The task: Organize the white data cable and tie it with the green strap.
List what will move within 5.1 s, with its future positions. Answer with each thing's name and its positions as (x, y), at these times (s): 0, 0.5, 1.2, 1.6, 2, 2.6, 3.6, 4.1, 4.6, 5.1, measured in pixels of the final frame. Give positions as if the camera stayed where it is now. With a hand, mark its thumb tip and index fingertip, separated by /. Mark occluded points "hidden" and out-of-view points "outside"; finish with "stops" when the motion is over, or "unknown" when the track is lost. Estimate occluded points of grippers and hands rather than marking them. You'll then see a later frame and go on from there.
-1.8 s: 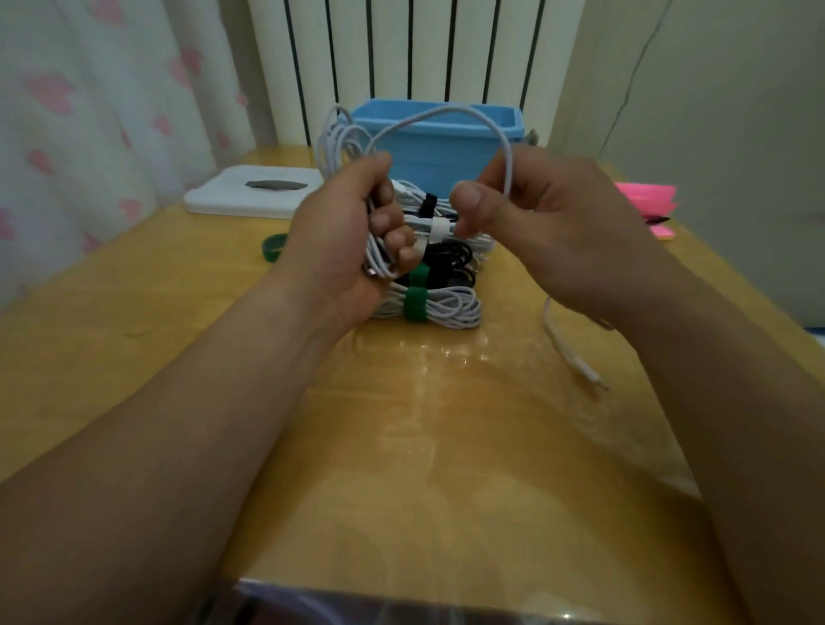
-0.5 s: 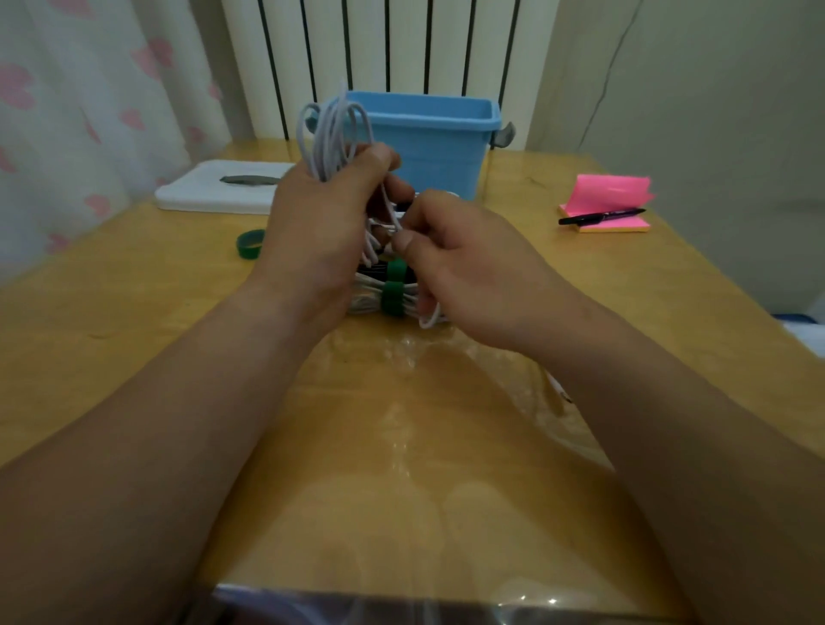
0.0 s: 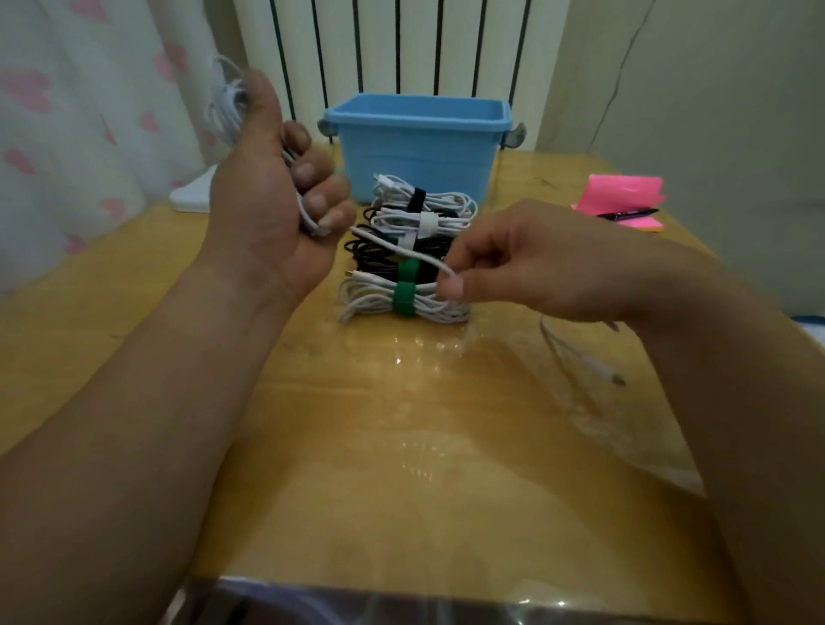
white data cable: (264, 148) (428, 212) (378, 182) (381, 161) (308, 160) (350, 174) (356, 147) (435, 201) (441, 227) (454, 235)
left hand: (266, 88)/(307, 147) (490, 225)/(464, 237) (416, 168)/(431, 197) (422, 152)/(457, 186) (301, 97)/(343, 149) (368, 107)/(384, 162) (386, 163)/(389, 163) (488, 180)/(482, 230) (491, 257)/(496, 265) (501, 238)/(508, 256)
right hand: (443, 287)/(452, 297) (515, 166)/(514, 178) (520, 161)/(510, 185) (409, 219)/(406, 209) (435, 265)/(431, 258) (478, 147)/(475, 153) (449, 160)/(442, 153) (468, 132)/(454, 138) (443, 162)/(489, 174) (453, 146)/(436, 181)

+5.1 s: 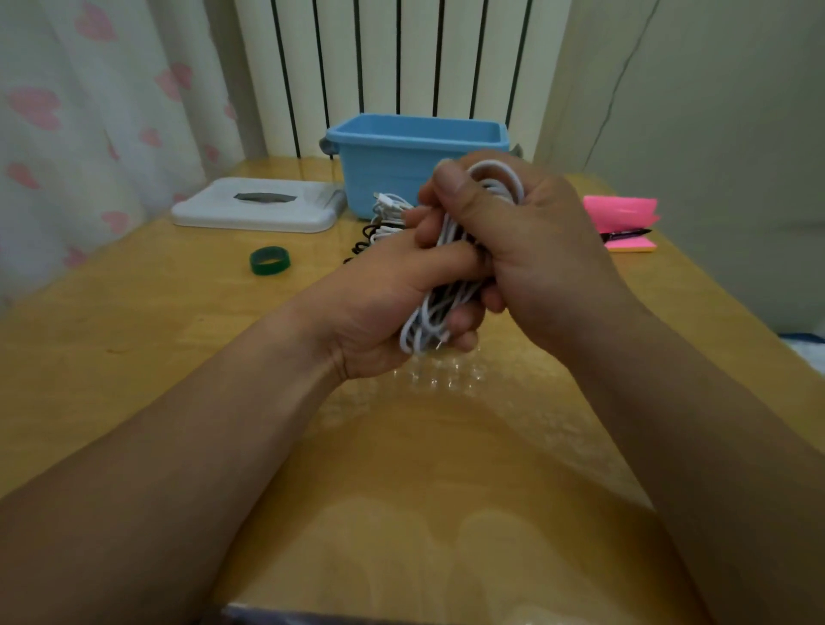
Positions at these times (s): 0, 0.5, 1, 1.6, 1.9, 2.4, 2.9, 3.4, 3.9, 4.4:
white data cable: (454, 258) (505, 254) (105, 121) (203, 135) (400, 183) (402, 189) (467, 202) (458, 175) (459, 188) (458, 185)
green strap: (269, 260) (269, 260) (262, 213) (250, 142) (439, 206) (498, 159) (430, 221) (439, 201) (428, 208) (432, 207)
left hand: (499, 261)/(506, 279) (527, 292)/(481, 321) (158, 106)/(169, 140) (265, 163)/(238, 169) (437, 208)/(418, 235) (429, 216)/(428, 230) (463, 296)/(451, 298) (419, 175)/(458, 215) (416, 165)/(455, 191) (422, 170)/(449, 214)
right hand: (454, 173)/(436, 206) (528, 114)/(505, 213) (311, 142)/(320, 160) (305, 154)/(305, 167) (468, 204)/(460, 222) (501, 190)/(480, 199) (444, 223)/(445, 259) (454, 209)/(443, 228) (448, 229)/(439, 202) (457, 222)/(445, 210)

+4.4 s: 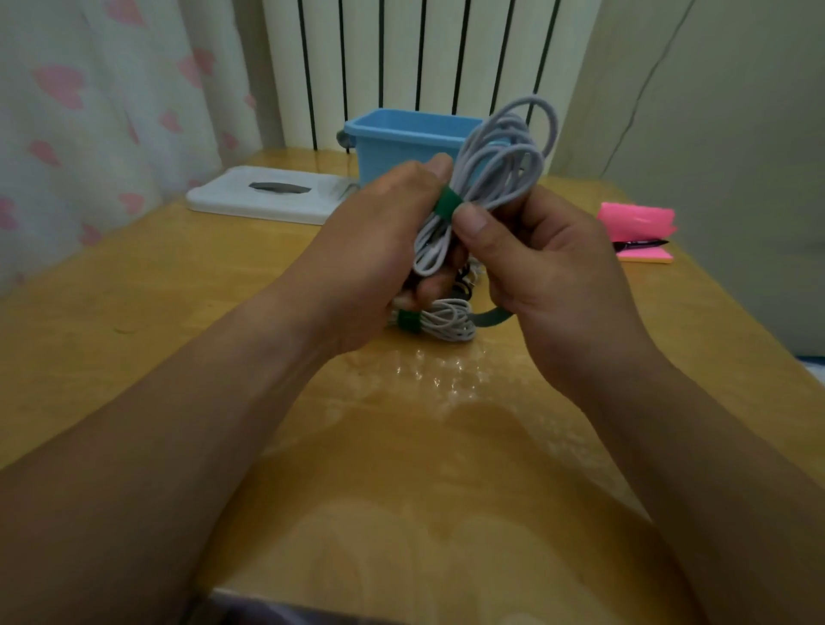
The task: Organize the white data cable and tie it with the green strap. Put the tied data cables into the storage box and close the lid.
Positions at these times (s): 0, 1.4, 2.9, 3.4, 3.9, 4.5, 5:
white data cable: (474, 183) (485, 185) (492, 189) (492, 201) (367, 280) (425, 318) (427, 313)
green strap: (447, 204) (475, 203) (482, 192) (482, 195) (382, 300) (392, 309) (393, 300)
bunch of tied black and white cables: (445, 303) (445, 303) (445, 303) (445, 303) (445, 303) (412, 263) (417, 256)
left hand: (439, 166)/(463, 212) (463, 206)/(455, 242) (468, 207)/(480, 261) (467, 193)/(490, 250) (285, 106)/(301, 121) (439, 344)/(433, 211) (436, 333)/(427, 252)
right hand: (471, 220)/(459, 208) (494, 215)/(480, 237) (493, 198)/(453, 212) (495, 202)/(462, 221) (376, 319)/(386, 286) (432, 242)/(421, 248) (441, 209)/(436, 220)

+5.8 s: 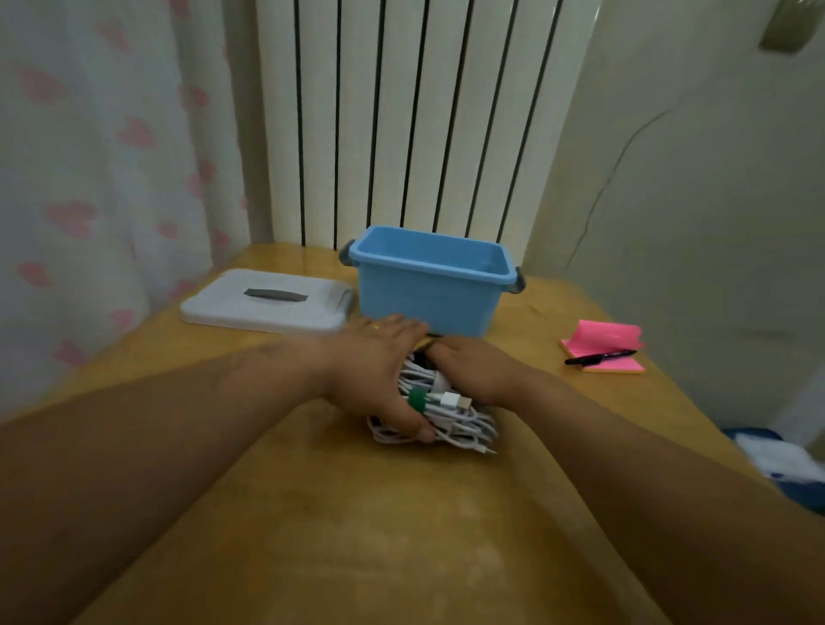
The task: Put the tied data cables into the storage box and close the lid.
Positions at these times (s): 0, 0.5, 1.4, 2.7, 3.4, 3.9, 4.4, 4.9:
white data cable: (438, 407) (424, 416) (420, 437) (428, 262) hidden hidden hidden hidden
green strap: (418, 399) (411, 415) (418, 437) (427, 265) hidden hidden hidden hidden
bunch of tied black and white cables: (432, 389) (429, 405) (440, 432) (439, 257) (412, 256) (412, 256) (412, 256) hidden
white box lid with gray handle: (268, 300) (268, 300) (268, 300) (268, 300) (268, 300) (252, 295) (250, 193) (434, 235)
left hand: (435, 436)/(435, 330) (396, 449)/(438, 364) (404, 465)/(420, 398) (424, 278)/(427, 256) (302, 280)/(304, 281) (228, 297)/(201, 299) (213, 255)/(215, 271) (378, 226)/(361, 229)
right hand: (430, 349)/(421, 371) (420, 439)/(412, 396) (435, 480)/(411, 403) (434, 271)/(433, 255) (432, 269)/(428, 286) (300, 309)/(325, 296) (317, 210)/(322, 205) (498, 247)/(502, 251)

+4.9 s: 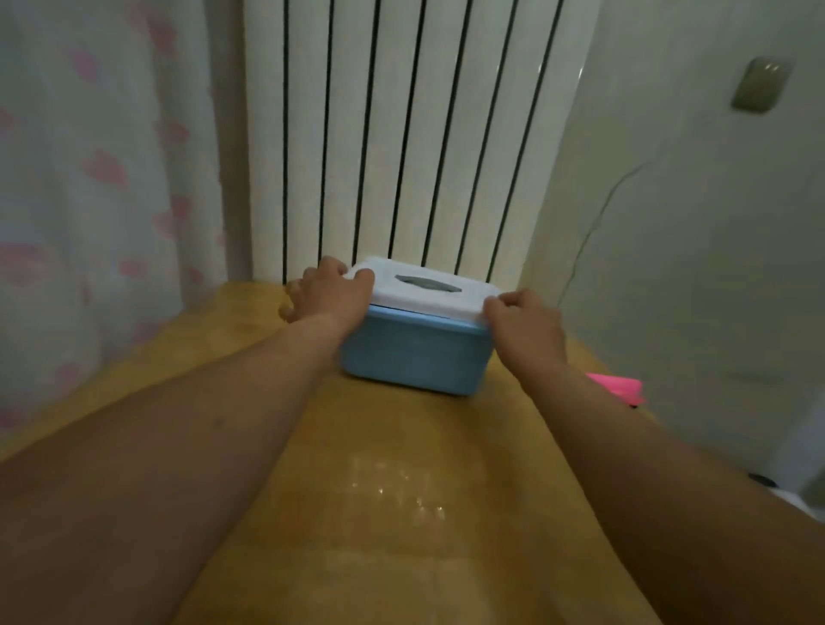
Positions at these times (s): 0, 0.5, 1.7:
white box lid with gray handle: (425, 287) (427, 301) (428, 308)
left hand: (364, 270)/(345, 272) (366, 281)/(349, 300) (359, 290)/(333, 292)
right hand: (492, 297)/(495, 300) (505, 302)/(502, 304) (507, 314)/(503, 318)

